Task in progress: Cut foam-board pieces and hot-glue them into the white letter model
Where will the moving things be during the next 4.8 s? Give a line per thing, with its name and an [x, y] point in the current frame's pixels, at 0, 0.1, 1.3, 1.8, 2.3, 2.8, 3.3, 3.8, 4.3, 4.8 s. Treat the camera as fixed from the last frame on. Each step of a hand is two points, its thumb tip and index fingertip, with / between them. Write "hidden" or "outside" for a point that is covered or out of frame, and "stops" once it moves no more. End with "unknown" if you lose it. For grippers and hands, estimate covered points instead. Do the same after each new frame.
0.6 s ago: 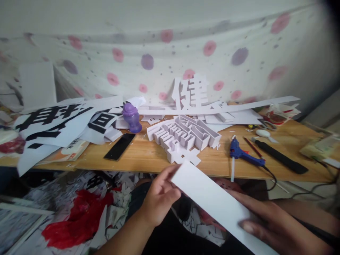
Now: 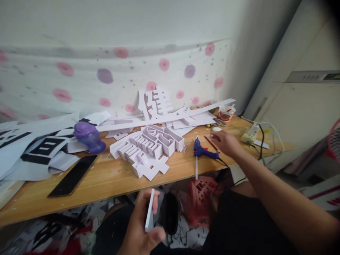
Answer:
white foam-board strip: [150, 210] [157, 201] [168, 211] [168, 223] [165, 232] [125, 239] [167, 221] [160, 217] [166, 220] [170, 234]
black utility knife: [218, 138] [221, 142] [188, 207] [186, 212] [181, 210] [184, 205] [186, 210] [184, 212] [183, 207] [181, 204]
left hand: [157, 232]/[157, 199] [163, 234]/[161, 186] [184, 239]/[171, 195] outside/[170, 205] outside/[168, 213] [187, 240]/[165, 206] [172, 229]/[176, 222] [173, 240]/[162, 200] [180, 243]/[165, 203] outside/[169, 213]
right hand: [210, 142]/[209, 138] [220, 138]/[222, 136] [190, 211]/[188, 209] [190, 210]/[188, 211] [186, 209]/[183, 208] [172, 218]/[174, 215] [177, 210]/[176, 211] [188, 213]/[184, 212] [188, 208]/[184, 206] [183, 206]/[181, 205]

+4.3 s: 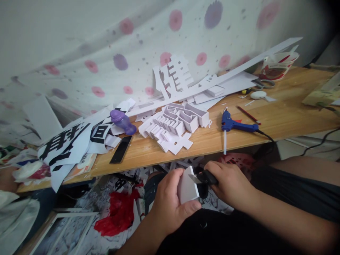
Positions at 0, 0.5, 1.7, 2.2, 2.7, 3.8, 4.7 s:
white foam-board strip: [188, 186] [192, 197] [193, 201] [159, 200] [163, 200] [154, 200] [153, 198]
black utility knife: [206, 178] [205, 175] [202, 175] [208, 174] [269, 110] [282, 117] [282, 117]
left hand: [201, 206]/[187, 172] [207, 227]/[191, 181] [206, 232]/[191, 185] [207, 211]/[191, 180] [201, 204]/[195, 179] [194, 200]/[184, 177] [190, 193]/[181, 173]
right hand: [213, 179]/[208, 177] [208, 177]/[205, 176] [207, 177]/[206, 178] [197, 182]/[201, 187] [264, 112]/[268, 111] [182, 149]/[176, 143] [197, 149]/[191, 146]

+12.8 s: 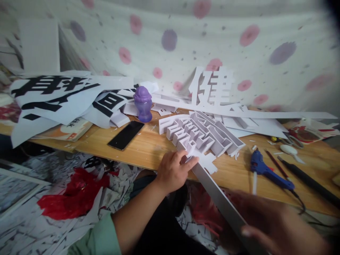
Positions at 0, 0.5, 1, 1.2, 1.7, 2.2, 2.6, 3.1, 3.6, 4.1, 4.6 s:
white foam-board strip: [223, 203] [246, 202] [262, 210] [250, 204] [254, 217] [257, 233] [258, 237] outside outside outside outside
black utility knife: [311, 183] [311, 183] [296, 168] [292, 167] [303, 189] [267, 243] [262, 241] [262, 237] [271, 252] [268, 245] [266, 238]
left hand: [184, 164]/[199, 158] [230, 207]/[212, 174] [271, 231]/[261, 185] [257, 223]/[251, 181] [269, 244]/[254, 191] outside/[254, 206] outside/[255, 212] outside/[273, 230] outside/[286, 240] outside/[291, 251] outside/[291, 253]
right hand: [237, 226]/[231, 206] [263, 234]/[260, 240] [294, 175]/[288, 169] [293, 170]/[295, 167] [322, 198]/[313, 183] [293, 251]/outside [285, 242]/[291, 253] [285, 237]/[288, 248] [292, 249]/outside [291, 242]/[295, 254] [286, 237]/[289, 248]

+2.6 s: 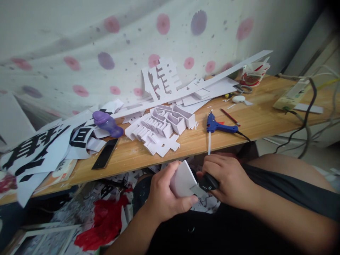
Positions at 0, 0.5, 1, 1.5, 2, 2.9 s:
white foam-board strip: [183, 181] [188, 188] [190, 192] [193, 194] [195, 198] [182, 201]
black utility knife: [208, 182] [207, 180] [211, 186] [210, 182] [209, 179] [211, 163]
left hand: [197, 198]/[184, 165] [205, 209]/[190, 171] [210, 214]/[192, 174] [213, 219]/[194, 178] [213, 223]/[197, 179] [201, 228]/[184, 179]
right hand: [203, 175]/[208, 180] [202, 172]/[207, 178] [204, 177]/[210, 182] [203, 173]/[209, 179] [202, 171]/[207, 177] [197, 163]/[206, 171]

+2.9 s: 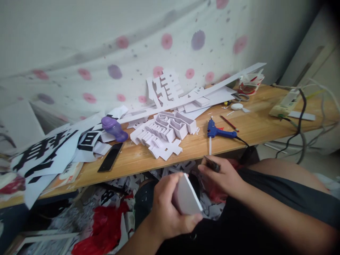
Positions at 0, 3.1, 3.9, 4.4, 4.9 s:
white foam-board strip: [186, 196] [178, 176] [183, 170] stops
black utility knife: [212, 165] [189, 174] [197, 128] [189, 127] [182, 126]
left hand: [204, 219]/[187, 177] [155, 153]/[162, 151] stops
right hand: [199, 165]/[207, 173] [189, 171]/[176, 156] [194, 133]/[184, 131] unknown

